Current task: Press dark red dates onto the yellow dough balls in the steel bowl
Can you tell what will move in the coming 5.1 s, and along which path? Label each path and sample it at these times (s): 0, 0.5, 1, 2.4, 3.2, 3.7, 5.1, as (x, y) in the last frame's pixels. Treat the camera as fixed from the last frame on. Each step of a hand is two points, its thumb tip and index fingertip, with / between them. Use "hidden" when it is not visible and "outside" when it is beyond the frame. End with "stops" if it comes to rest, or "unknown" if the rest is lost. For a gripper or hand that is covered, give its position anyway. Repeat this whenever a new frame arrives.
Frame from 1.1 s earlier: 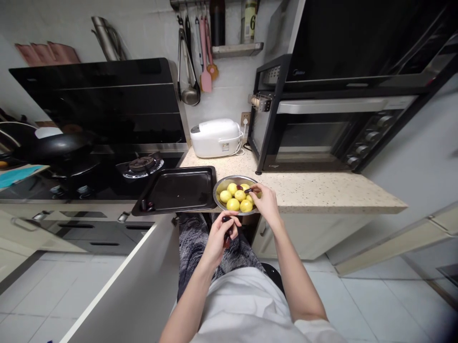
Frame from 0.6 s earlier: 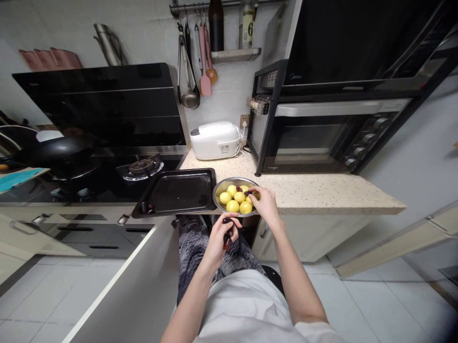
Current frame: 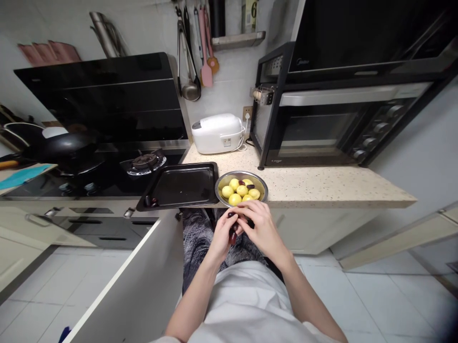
handful of dark red dates: (233, 232) (231, 233) (225, 222) (231, 223) (227, 224) (224, 225) (215, 226)
left hand: (241, 215)/(242, 212) (238, 223)/(243, 210) (235, 219)/(236, 212) (242, 220)/(234, 204) (238, 217)/(232, 204) (233, 213)/(226, 203) (210, 207)/(208, 200)
right hand: (238, 217)/(230, 212) (253, 199)/(250, 196) (255, 193)/(252, 192) (232, 218)/(230, 216) (244, 200)/(240, 197) (239, 210)/(236, 211) (240, 186)/(229, 184)

